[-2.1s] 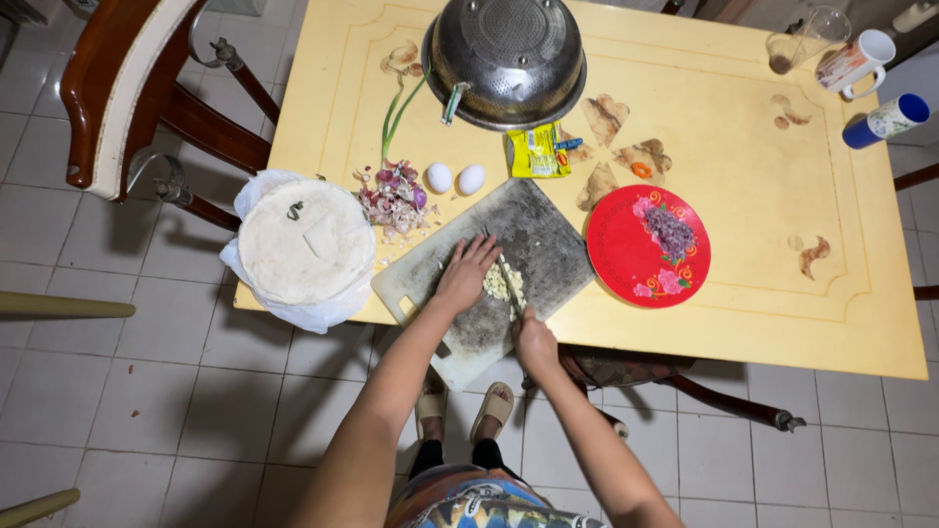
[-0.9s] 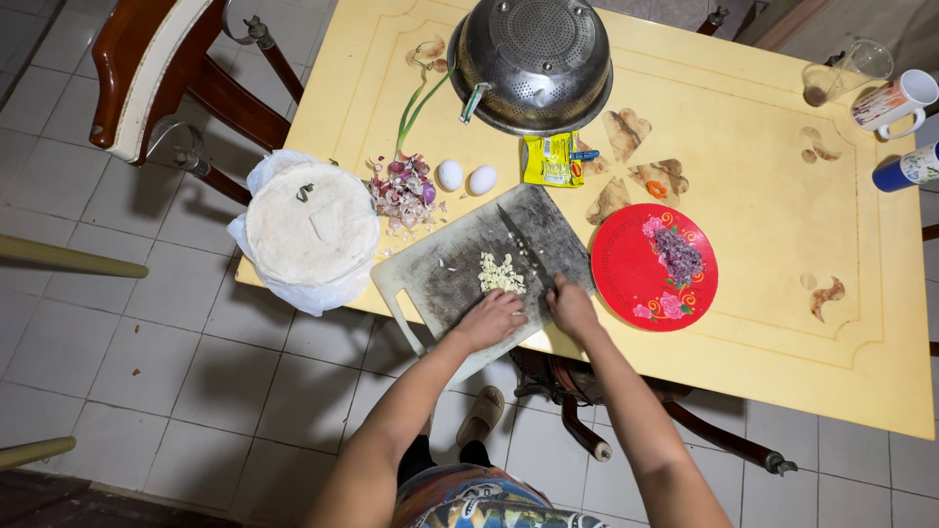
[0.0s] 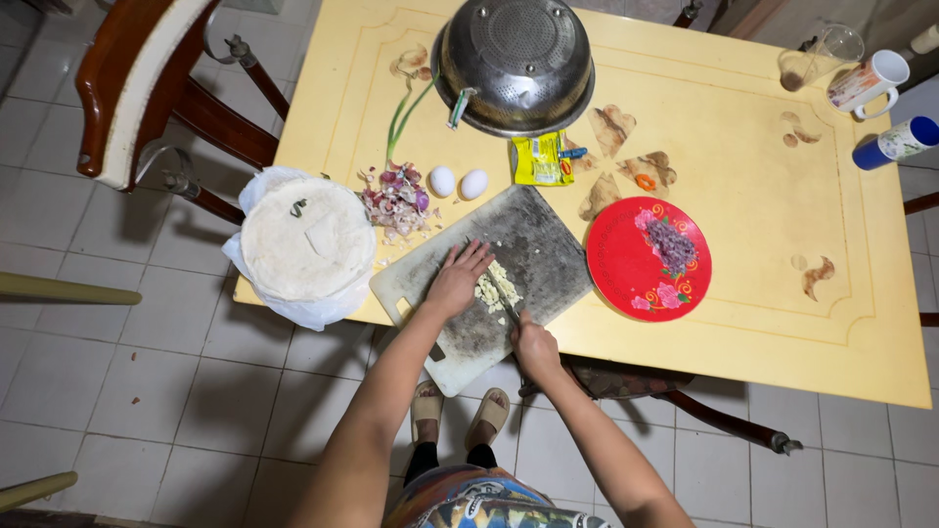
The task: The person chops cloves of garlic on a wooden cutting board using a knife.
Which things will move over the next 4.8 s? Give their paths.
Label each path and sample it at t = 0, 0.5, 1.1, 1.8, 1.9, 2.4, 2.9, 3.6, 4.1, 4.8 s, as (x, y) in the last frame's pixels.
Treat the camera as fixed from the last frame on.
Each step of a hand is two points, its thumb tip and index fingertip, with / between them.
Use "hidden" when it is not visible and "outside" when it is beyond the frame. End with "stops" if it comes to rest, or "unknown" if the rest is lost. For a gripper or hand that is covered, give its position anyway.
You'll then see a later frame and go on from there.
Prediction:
kitchen knife: (505, 298) (503, 289) (507, 284) (511, 283) (509, 284) (512, 278) (516, 274) (493, 294) (489, 299) (516, 273)
left hand: (466, 282)/(491, 254) (462, 274)/(486, 246) (463, 273)/(483, 244) (463, 271)/(485, 243) (465, 273)/(484, 244) (464, 266)/(483, 241) (465, 265)/(480, 240) (455, 274)/(478, 245) (446, 280)/(471, 245) (455, 295)/(464, 259)
right hand: (516, 329)/(524, 322) (516, 318)/(523, 313) (526, 308)/(531, 304) (528, 307)/(528, 293) (526, 308)/(530, 295) (531, 296)/(534, 291) (538, 291)/(541, 284) (505, 320)/(513, 316) (498, 325)/(503, 321) (534, 310)/(540, 309)

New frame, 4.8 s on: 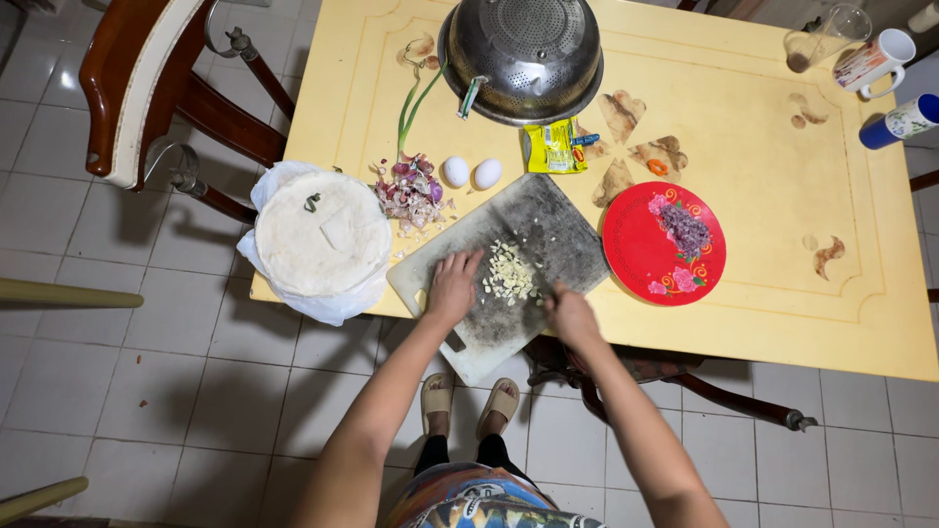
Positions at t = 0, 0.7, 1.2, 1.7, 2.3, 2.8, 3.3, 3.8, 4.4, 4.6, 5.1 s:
kitchen knife: (530, 264) (546, 240) (550, 269) (520, 312) (555, 257) (526, 271) (528, 271) (528, 271) (536, 263) (537, 261) (539, 245)
left hand: (470, 288)/(477, 252) (483, 253)/(496, 234) (488, 296)/(486, 268) (476, 262)/(484, 241) (486, 260)/(504, 239) (482, 272)/(508, 231) (478, 269)/(506, 231) (478, 267)/(506, 232) (479, 262)/(501, 224) (480, 259)/(501, 224) (487, 240)/(507, 211)
right hand: (550, 300)/(555, 298) (567, 272)/(574, 273) (552, 314)/(554, 318) (540, 337)/(548, 335) (569, 293)/(576, 291) (540, 300)/(551, 296) (548, 292)/(552, 290) (546, 292)/(548, 288) (553, 278)/(556, 274) (553, 277)/(556, 280) (562, 258)/(564, 253)

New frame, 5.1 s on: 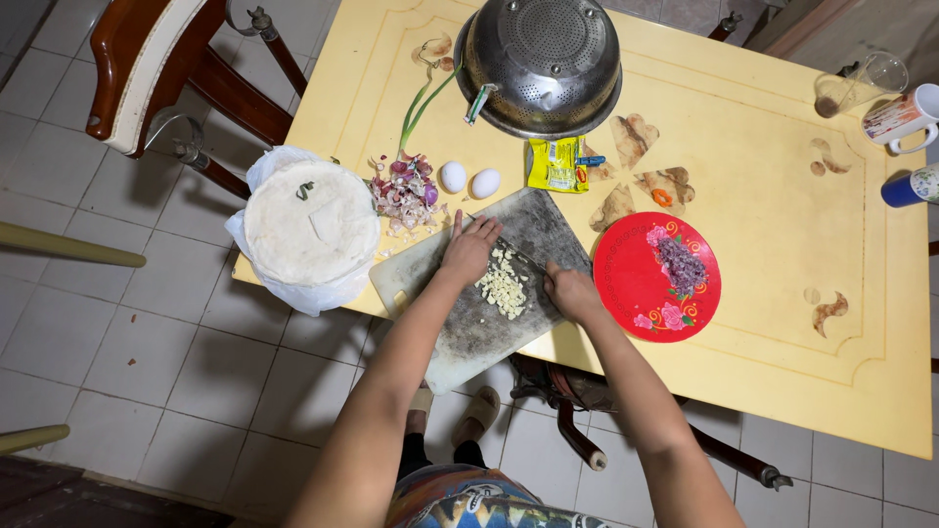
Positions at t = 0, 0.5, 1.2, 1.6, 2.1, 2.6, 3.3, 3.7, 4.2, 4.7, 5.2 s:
kitchen knife: (527, 261) (520, 283) (506, 283) (496, 282) (501, 286) (504, 287) (519, 278) (522, 274) (516, 271) (512, 282) (510, 284)
left hand: (476, 250)/(499, 222) (470, 263)/(499, 238) (462, 268)/(492, 238) (459, 269)/(489, 240) (452, 270)/(485, 242) (461, 267)/(486, 243) (464, 266)/(487, 241) (465, 265)/(485, 240) (472, 258)/(486, 235) (465, 262)/(487, 237) (462, 267)/(486, 240)
right hand: (547, 278)/(551, 273) (533, 304)/(538, 299) (521, 307)/(525, 307) (506, 311)/(513, 310) (514, 311)/(520, 311) (518, 315)/(524, 308) (540, 294)/(539, 286) (543, 287)/(547, 284) (534, 290)/(542, 292) (527, 301)/(533, 300) (523, 304)/(530, 302)

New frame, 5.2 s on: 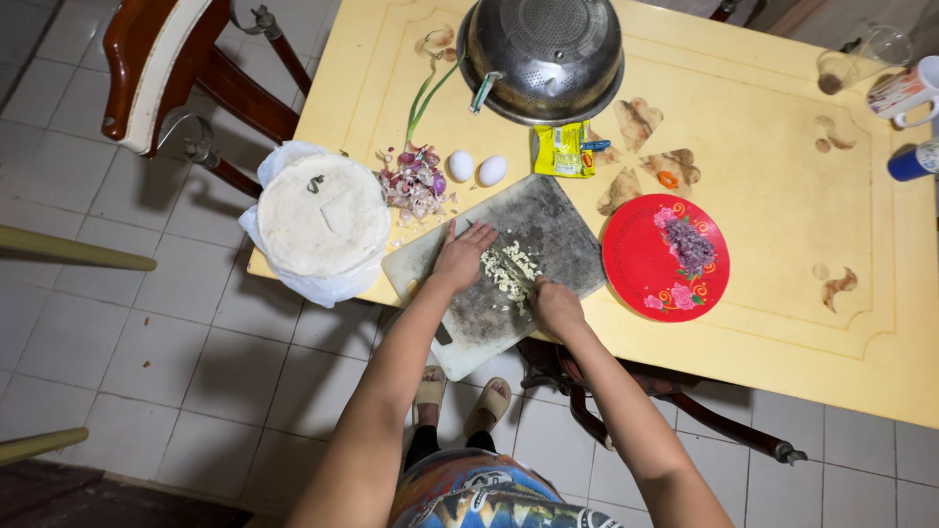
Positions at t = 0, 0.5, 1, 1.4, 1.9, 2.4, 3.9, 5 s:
kitchen knife: (519, 274) (531, 270) (549, 271) (545, 283) (507, 311) (533, 287) (532, 265) (517, 288)
pile of chopped garlic: (509, 271) (509, 271) (517, 283) (510, 278) (510, 276) (520, 291) (515, 281) (515, 281)
left hand: (471, 259)/(494, 231) (473, 262)/(501, 223) (492, 282)/(506, 256) (519, 318)/(519, 318) (472, 261)/(478, 254) (530, 298)/(528, 285) (492, 269)/(490, 255) (468, 279)/(499, 251)
right hand: (533, 294)/(540, 292) (551, 300)/(555, 294) (563, 305)/(566, 296) (552, 311)/(556, 310) (526, 337)/(531, 333) (542, 297)/(548, 296) (560, 289)/(563, 286) (534, 315)/(542, 314)

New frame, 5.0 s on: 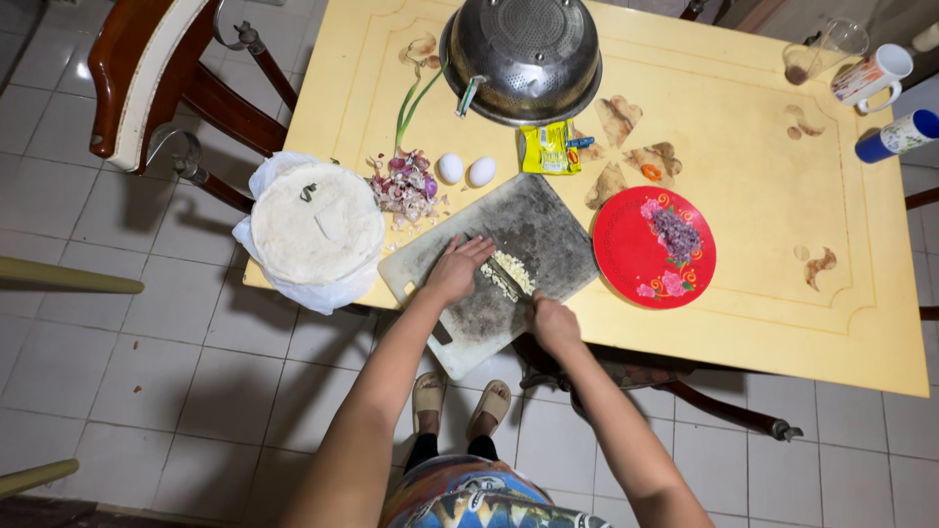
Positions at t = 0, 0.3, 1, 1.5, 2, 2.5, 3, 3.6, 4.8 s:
kitchen knife: (512, 283) (511, 285) (519, 275) (521, 270) (550, 239) (530, 249) (498, 276) (505, 274) (515, 265)
left hand: (463, 277)/(492, 247) (461, 275)/(492, 245) (468, 271)/(492, 239) (466, 273)/(489, 237) (537, 304)/(549, 298) (505, 278)/(517, 271) (457, 269)/(481, 239) (452, 272)/(477, 237) (453, 267)/(474, 231)
right hand: (530, 308)/(538, 307) (527, 311)/(532, 306) (543, 291)/(544, 291) (539, 285)/(544, 280) (573, 274)/(581, 273) (546, 281)/(552, 282) (515, 297)/(519, 299) (527, 292)/(531, 292) (535, 272)/(538, 272)

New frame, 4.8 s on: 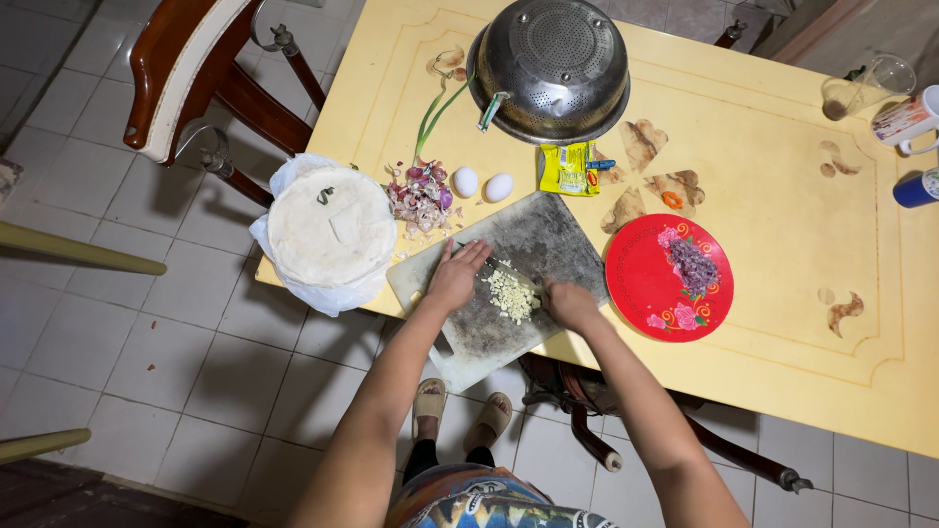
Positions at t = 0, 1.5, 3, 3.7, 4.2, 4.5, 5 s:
kitchen knife: (525, 285) (530, 277) (522, 282) (514, 291) (503, 301) (515, 290) (514, 294)
right hand: (545, 293)/(548, 294) (549, 296)/(555, 293) (537, 303)/(543, 301) (528, 320)/(533, 320) (521, 330)/(522, 327) (535, 317)/(541, 315) (528, 320)/(536, 317)

